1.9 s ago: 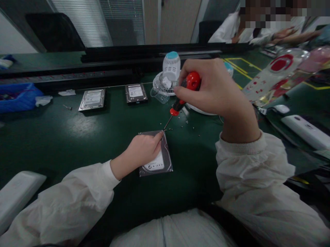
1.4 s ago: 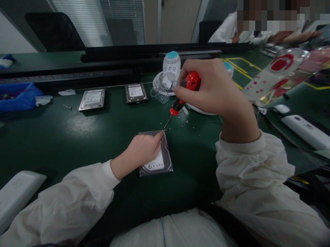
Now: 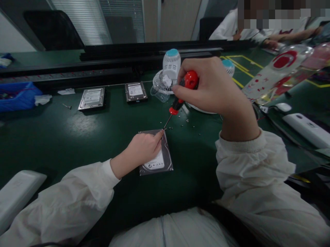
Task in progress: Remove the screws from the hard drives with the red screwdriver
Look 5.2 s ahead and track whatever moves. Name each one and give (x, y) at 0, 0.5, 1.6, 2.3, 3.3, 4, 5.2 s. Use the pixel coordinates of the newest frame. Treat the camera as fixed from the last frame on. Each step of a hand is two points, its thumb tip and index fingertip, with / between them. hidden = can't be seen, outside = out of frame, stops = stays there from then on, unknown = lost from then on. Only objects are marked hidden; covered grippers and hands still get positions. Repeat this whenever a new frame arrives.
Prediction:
red and black screwdriver: (179, 101) (179, 101) (175, 100) (181, 93) (193, 102) (201, 100) (204, 99)
left hand: (161, 141)/(162, 130) (161, 140)/(162, 130) (161, 140)/(162, 130) (161, 141)/(162, 131) (154, 127)/(154, 122) (168, 127)/(165, 131) (168, 127)/(163, 125)
right hand: (176, 89)/(181, 89) (176, 87)/(181, 89) (169, 85)/(173, 82) (178, 77)/(186, 76) (187, 91)/(200, 93) (196, 88)/(209, 91) (201, 84)/(212, 89)

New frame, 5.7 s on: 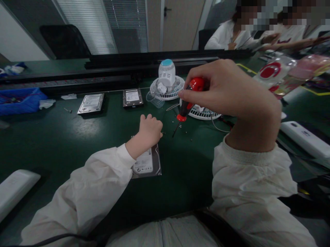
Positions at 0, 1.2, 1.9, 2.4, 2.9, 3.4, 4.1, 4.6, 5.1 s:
red and black screwdriver: (186, 107) (184, 108) (182, 110) stops
left hand: (161, 132)/(157, 130) (154, 154)/(152, 155) (156, 150)/(156, 151) (156, 148)/(156, 151) (156, 148)/(156, 151) (158, 146)/(157, 150) (158, 146)/(157, 149) (158, 146)/(158, 149) (163, 150)/(159, 148)
right hand: (181, 94)/(193, 97) (178, 97)/(185, 98) (176, 98)/(183, 100) (176, 98)/(182, 99) (176, 97)/(183, 99) (174, 99)/(183, 101) (174, 98)/(180, 100) stops

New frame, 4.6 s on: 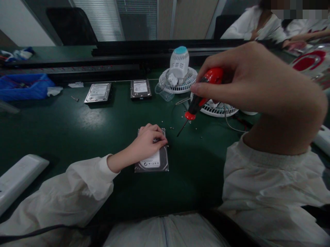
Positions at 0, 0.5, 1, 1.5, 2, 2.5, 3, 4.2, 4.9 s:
red and black screwdriver: (197, 102) (197, 101) (202, 99) (203, 99) (209, 96) (209, 97) (208, 97) (206, 97) (204, 97)
left hand: (166, 141)/(165, 144) (171, 146)/(167, 143) (171, 144)/(167, 145) (173, 136)/(171, 139) (170, 125)/(170, 129) (170, 126)/(170, 133) (175, 127)/(173, 132) (164, 142)/(164, 144) (165, 141)/(164, 142)
right hand: (194, 88)/(197, 91) (193, 89)/(197, 91) (197, 85)/(202, 89) (199, 85)/(204, 89) (208, 77)/(215, 85) (206, 78)/(211, 85) (206, 79)/(213, 85) (203, 81)/(212, 88) (202, 81)/(211, 86)

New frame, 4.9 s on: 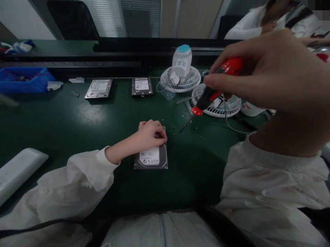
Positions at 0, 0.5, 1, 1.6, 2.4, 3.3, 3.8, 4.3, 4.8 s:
red and black screwdriver: (207, 95) (204, 98) (180, 113) (182, 109) (186, 106) (182, 109) (180, 107) (174, 106) (177, 107)
left hand: (165, 139)/(164, 141) (163, 142)/(163, 144) (172, 162)/(170, 147) (175, 168)/(170, 146) (174, 171)/(169, 146) (175, 169)/(168, 144) stops
right hand: (205, 80)/(215, 85) (202, 84)/(207, 86) (173, 105)/(183, 105) (174, 109)/(183, 99) (180, 101)/(188, 95) (176, 105)/(185, 98) (185, 92)/(175, 90) (176, 91)/(166, 81) (177, 86)/(175, 86)

